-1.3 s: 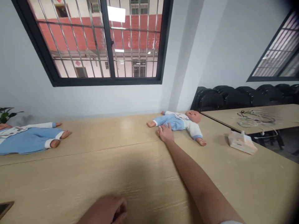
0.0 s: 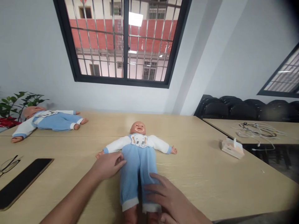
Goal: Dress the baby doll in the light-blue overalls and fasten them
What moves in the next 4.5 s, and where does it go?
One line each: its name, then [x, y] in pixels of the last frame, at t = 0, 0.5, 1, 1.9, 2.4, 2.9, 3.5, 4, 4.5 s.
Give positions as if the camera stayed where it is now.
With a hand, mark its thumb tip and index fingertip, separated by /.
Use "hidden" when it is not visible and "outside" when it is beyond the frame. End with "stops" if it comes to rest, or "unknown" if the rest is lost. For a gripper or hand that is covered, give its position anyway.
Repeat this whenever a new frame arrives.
light-blue doll overalls: [138, 168] [140, 167] [142, 164] [136, 165] [136, 164] [137, 163] [138, 161] [140, 167] [137, 167]
left hand: [126, 159]/[123, 161] [131, 130]/[131, 136] [130, 137]/[129, 138] [116, 164]/[116, 156] [117, 164]/[119, 155] [121, 157]/[121, 157] [122, 146]/[124, 146] [148, 137]/[151, 136] [145, 138]/[146, 139]
right hand: [159, 217]/[144, 198] [131, 135]/[127, 135] [131, 138]/[129, 139] [133, 132]/[132, 132] [126, 138]/[124, 139] [127, 136]/[126, 136] [149, 136]/[150, 139] [149, 138]/[147, 141] [161, 152]/[166, 157]

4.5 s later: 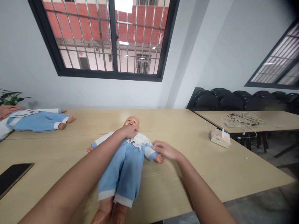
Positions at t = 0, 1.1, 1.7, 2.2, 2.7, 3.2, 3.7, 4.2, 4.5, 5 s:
baby doll in white clothes: [127, 149] [127, 144] [129, 141] [125, 139] stops
light-blue doll overalls: [123, 166] [129, 171] [142, 202] outside outside [136, 175] [129, 181] [135, 185] [134, 189] [140, 199]
left hand: [137, 134]/[137, 135] [135, 132]/[135, 128] [134, 128]/[134, 126] [141, 214]/[140, 202] outside/[141, 206] [122, 161]/[127, 161] [120, 179]/[125, 166] [120, 185]/[129, 169] [120, 193]/[130, 180] [129, 216]/[129, 215]
right hand: [152, 147]/[157, 152] outside unknown

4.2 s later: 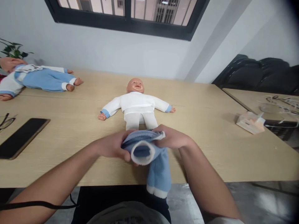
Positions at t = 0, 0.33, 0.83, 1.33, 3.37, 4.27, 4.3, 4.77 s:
baby doll in white clothes: [139, 109] [139, 109] [138, 110] [135, 108] [141, 104] [141, 103] [142, 103] [140, 108]
light-blue doll overalls: [150, 157] [149, 161] [152, 169] [153, 168] [131, 135] [138, 123] [138, 120] [135, 123]
left hand: [135, 156]/[143, 141] [133, 162]/[145, 151] [141, 180]/[141, 179] [138, 173]/[139, 173] [129, 130]/[118, 107] [113, 114]/[111, 114] [113, 115]/[110, 115] [115, 140]/[115, 129]
right hand: [149, 147]/[148, 147] [152, 135]/[149, 149] [127, 135]/[137, 135] [127, 115]/[131, 119] [134, 109]/[130, 116] [147, 109]/[154, 113] [150, 105]/[155, 108] [156, 110]/[155, 107]

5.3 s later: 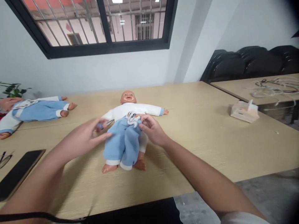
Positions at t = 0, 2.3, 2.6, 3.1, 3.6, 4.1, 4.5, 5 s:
light-blue doll overalls: [124, 139] [129, 150] [136, 154] [135, 151] [135, 145] [133, 144] [133, 141] [134, 139]
left hand: [113, 136]/[111, 121] [129, 153]/[135, 143] [135, 176]/[143, 157] [132, 147]/[129, 138] [134, 151]/[138, 142] [124, 138]/[123, 137] [125, 142]/[130, 135] [137, 151]/[133, 132]

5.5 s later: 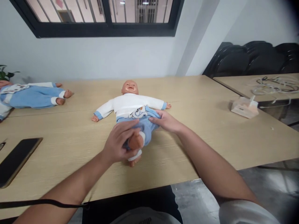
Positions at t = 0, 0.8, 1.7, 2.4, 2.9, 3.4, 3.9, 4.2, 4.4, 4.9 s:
baby doll in white clothes: [132, 112] [132, 113] [129, 115] [136, 120] [134, 121] [128, 122] [126, 123] [125, 124] stops
light-blue doll overalls: [139, 128] [139, 131] [141, 126] [146, 129] [140, 133] [126, 133] [125, 133] [125, 133] [124, 133] [120, 134]
left hand: [140, 145]/[141, 129] [130, 130]/[133, 129] [125, 128]/[125, 127] [120, 120]/[120, 120] [124, 153]/[116, 138] [136, 183]/[131, 169] [107, 171]/[107, 162] [106, 171]/[106, 162] [100, 167]/[102, 159] [90, 169]/[96, 160]
right hand: [149, 118]/[145, 115] [144, 127]/[145, 111] [156, 151]/[157, 143] [176, 187]/[182, 188] [137, 186]/[135, 180] [143, 134]/[142, 128] [154, 122]/[153, 129] [155, 121]/[154, 130] [151, 122]/[151, 129] [141, 140]/[145, 139]

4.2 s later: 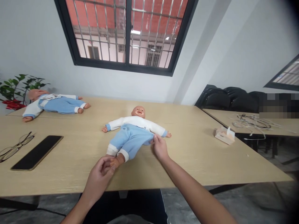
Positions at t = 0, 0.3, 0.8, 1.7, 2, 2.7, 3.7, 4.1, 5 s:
light-blue doll overalls: [130, 140] [129, 140] [126, 140] [134, 142] [138, 141] [139, 143] [137, 144] stops
left hand: [116, 164]/[114, 159] [111, 161]/[111, 157] [105, 160]/[107, 157] [140, 192]/[140, 186] [158, 197]/[155, 183] [129, 130]/[126, 131] [125, 130]/[126, 129] [125, 127]/[124, 125] [122, 125]/[123, 128]
right hand: [153, 133]/[152, 140] [150, 134]/[150, 140] [142, 146]/[145, 147] [152, 134]/[150, 132] [153, 124]/[152, 126] [135, 128]/[136, 127] [137, 136]/[142, 134] [139, 128]/[136, 119] [134, 127]/[131, 118]

